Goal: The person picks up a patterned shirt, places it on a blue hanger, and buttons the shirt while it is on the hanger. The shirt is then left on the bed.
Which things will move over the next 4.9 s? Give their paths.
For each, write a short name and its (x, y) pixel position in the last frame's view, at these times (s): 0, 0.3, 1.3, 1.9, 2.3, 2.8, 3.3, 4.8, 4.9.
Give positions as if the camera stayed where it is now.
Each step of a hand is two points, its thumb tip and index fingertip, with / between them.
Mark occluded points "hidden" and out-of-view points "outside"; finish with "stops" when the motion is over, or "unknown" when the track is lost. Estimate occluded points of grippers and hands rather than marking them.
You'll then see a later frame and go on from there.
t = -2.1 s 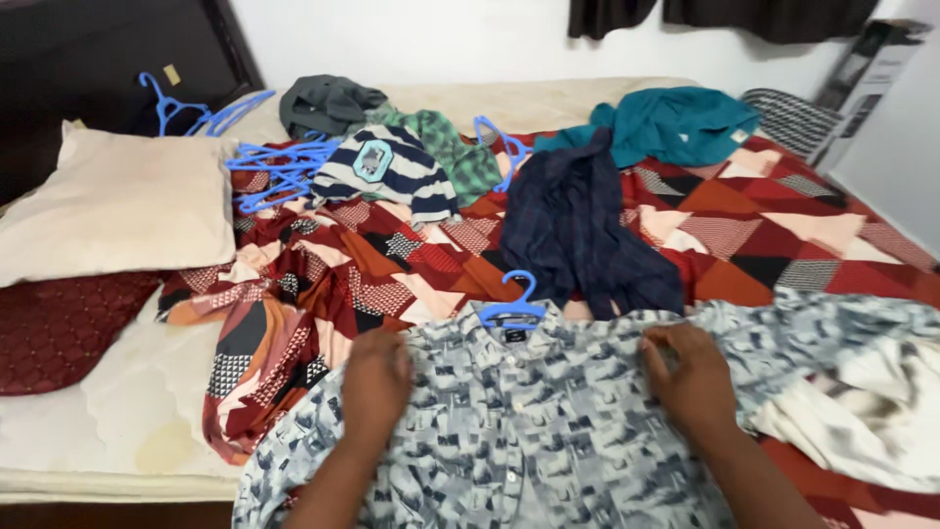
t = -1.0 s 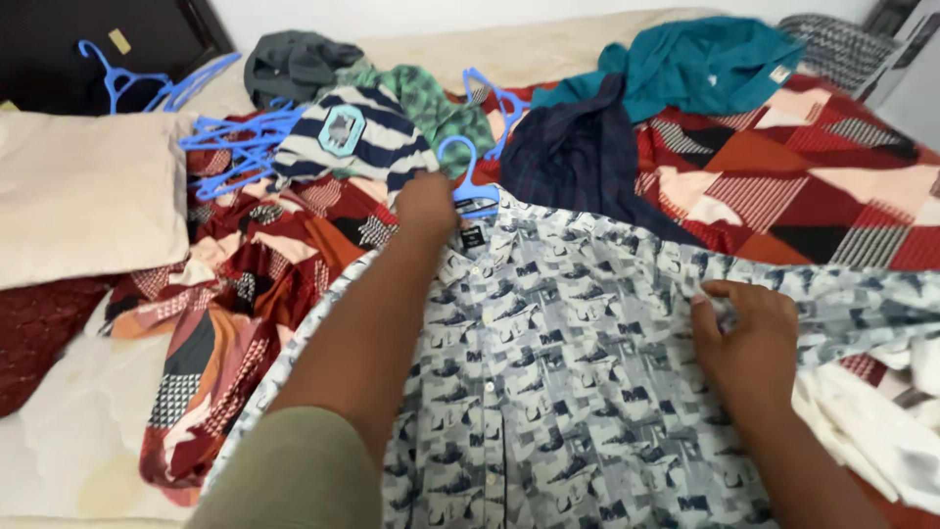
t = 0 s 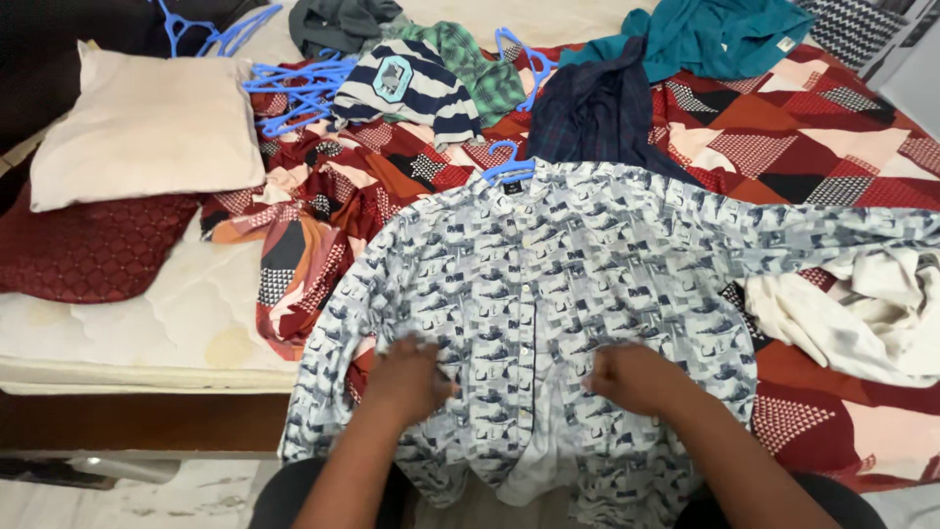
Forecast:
blue-grey patterned shirt: (536, 312) (536, 306) (540, 289) (538, 290) (540, 290) (540, 293) (541, 291) (534, 296) (532, 294)
left hand: (454, 385)/(433, 346) (491, 331)/(478, 329) (525, 295)/(521, 282) (522, 288)/(522, 279) (524, 285)/(526, 273) (529, 289)/(533, 285) (529, 289)/(526, 273) (524, 287)/(530, 290) (525, 286)/(530, 290)
right hand: (583, 379)/(602, 376) (568, 336)/(586, 345) (545, 288)/(550, 285) (545, 286)/(555, 291) (552, 284)/(559, 287) (538, 284)/(547, 285) (540, 287)/(548, 289) (533, 305)/(533, 289) (534, 306)/(533, 291)

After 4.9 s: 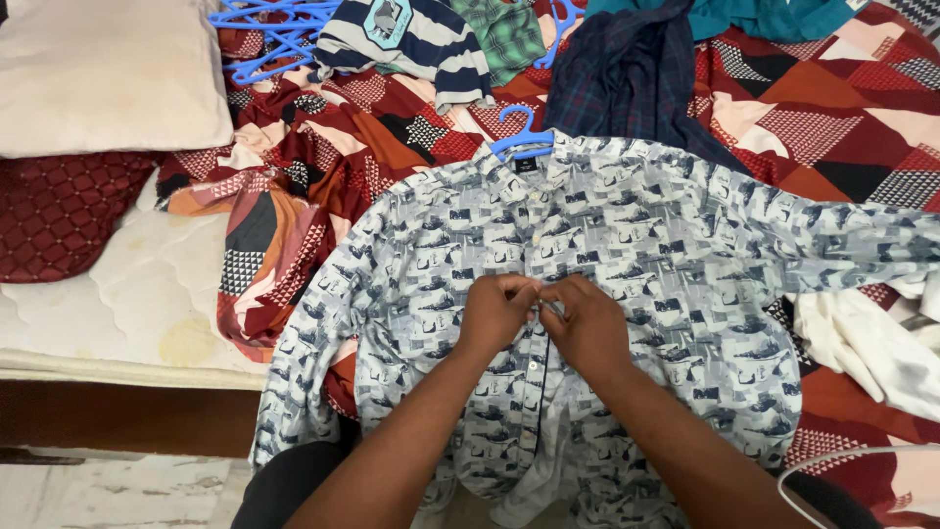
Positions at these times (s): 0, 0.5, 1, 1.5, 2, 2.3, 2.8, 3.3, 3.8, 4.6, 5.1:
blue-grey patterned shirt: (543, 298) (548, 297) (546, 300) (547, 298) (545, 299) (545, 298) (544, 297) (546, 308) (574, 340) (559, 320) (559, 316)
left hand: (536, 288)/(540, 291) (534, 295)/(538, 291) (533, 299)/(538, 291) (530, 299)/(527, 285) (528, 299)/(519, 291) (528, 296)/(523, 290) (532, 298)/(534, 297) (518, 309)/(525, 311) (547, 399)/(550, 398) (500, 354)/(512, 339) (522, 361)/(520, 376)
right hand: (544, 314)/(545, 297) (549, 303)/(550, 289) (546, 311)/(548, 295) (542, 310)/(538, 300) (540, 311)/(536, 292) (535, 310)/(534, 293) (547, 300)/(538, 291) (565, 322)/(566, 312) (618, 400)/(619, 399) (642, 357)/(636, 376) (587, 376)/(587, 372)

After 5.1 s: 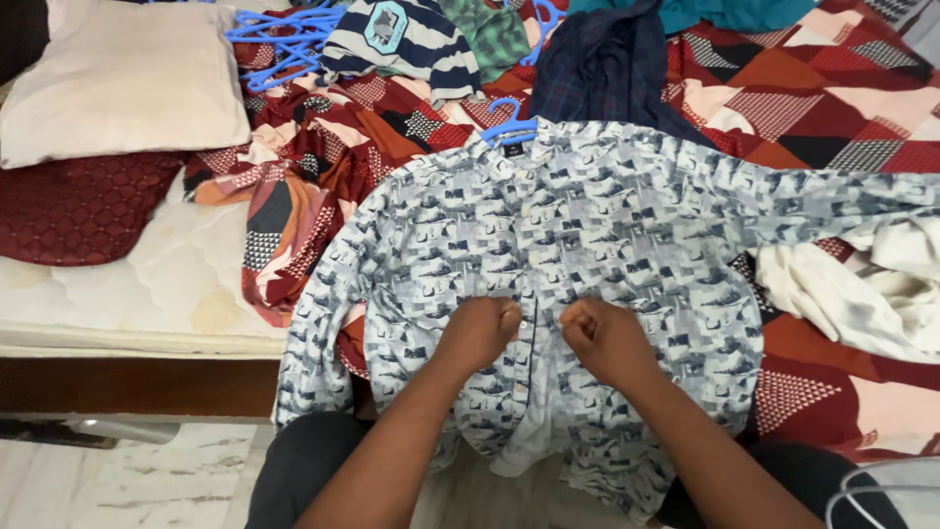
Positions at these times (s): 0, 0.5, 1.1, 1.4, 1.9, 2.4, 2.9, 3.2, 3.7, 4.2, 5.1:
left hand: (510, 316)/(509, 331) (532, 331)/(513, 323) (515, 328)/(514, 326) (511, 389)/(504, 386) (484, 418)/(458, 413) (471, 360)/(464, 367) (529, 341)/(513, 330) (525, 341)/(516, 321) (524, 334)/(513, 324) (519, 338)/(517, 327) (521, 341)/(526, 331)
right hand: (567, 326)/(568, 322) (546, 333)/(562, 309) (574, 340)/(579, 316) (605, 384)/(610, 361) (780, 391)/(759, 371) (667, 360)/(666, 356) (544, 344)/(556, 333) (536, 342)/(557, 322) (539, 339)/(555, 326) (557, 331)/(560, 328) (542, 329)/(550, 335)

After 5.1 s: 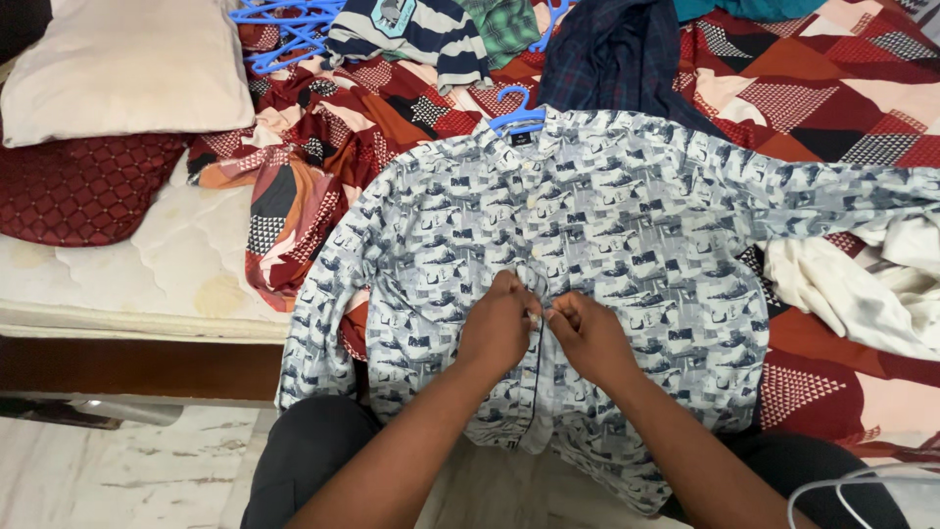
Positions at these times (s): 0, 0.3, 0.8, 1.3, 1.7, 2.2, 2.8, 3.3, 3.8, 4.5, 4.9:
left hand: (528, 326)/(533, 316) (530, 320)/(535, 311) (536, 313)/(534, 295) (540, 310)/(539, 288) (537, 310)/(548, 283) (532, 313)/(558, 283) (529, 312)/(556, 288) (536, 312)/(540, 301) (539, 307)/(538, 304) (542, 312)/(541, 307) (540, 319)/(533, 303)
right hand: (550, 315)/(557, 321) (554, 312)/(560, 319) (553, 308)/(558, 315) (552, 307)/(554, 311) (550, 308)/(549, 308) (550, 309)/(547, 309) (542, 322)/(553, 313) (545, 319)/(555, 309) (548, 317)/(556, 304) (557, 309)/(553, 303) (547, 357)/(545, 338)

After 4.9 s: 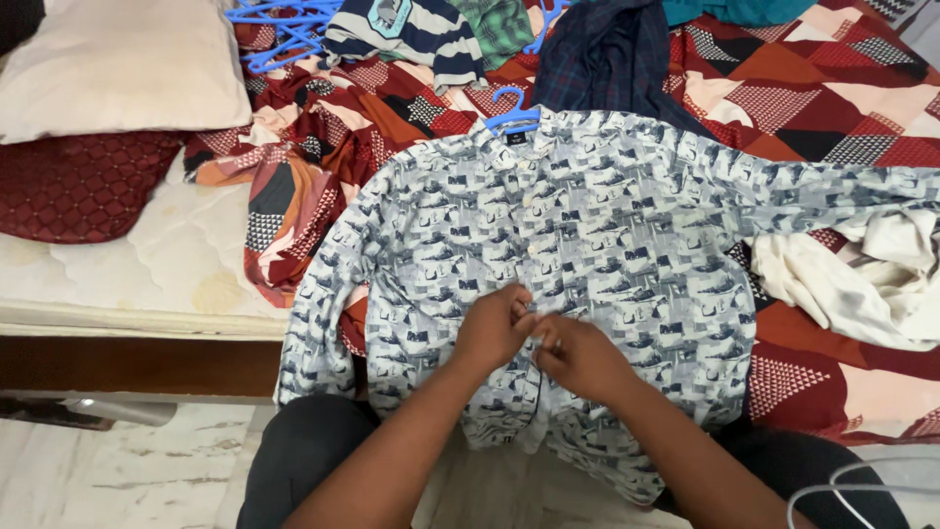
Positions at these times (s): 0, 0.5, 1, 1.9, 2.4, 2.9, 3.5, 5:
blue-grey patterned shirt: (542, 263) (543, 263) (542, 255) (543, 276) (542, 281) (543, 269) (548, 257) (539, 293)
left hand: (534, 317)/(528, 302) (538, 313)/(526, 305) (534, 316)/(528, 317) (404, 334)/(344, 302) (354, 360)/(344, 355) (502, 380)/(505, 379) (528, 347)/(521, 347) outside/(570, 465)
right hand: (542, 354)/(540, 336) (559, 331)/(563, 334) (565, 312)/(576, 324) (697, 363)/(707, 355) (757, 359)/(779, 353) (587, 364)/(606, 348) (536, 342)/(552, 322) (564, 469)/(547, 417)

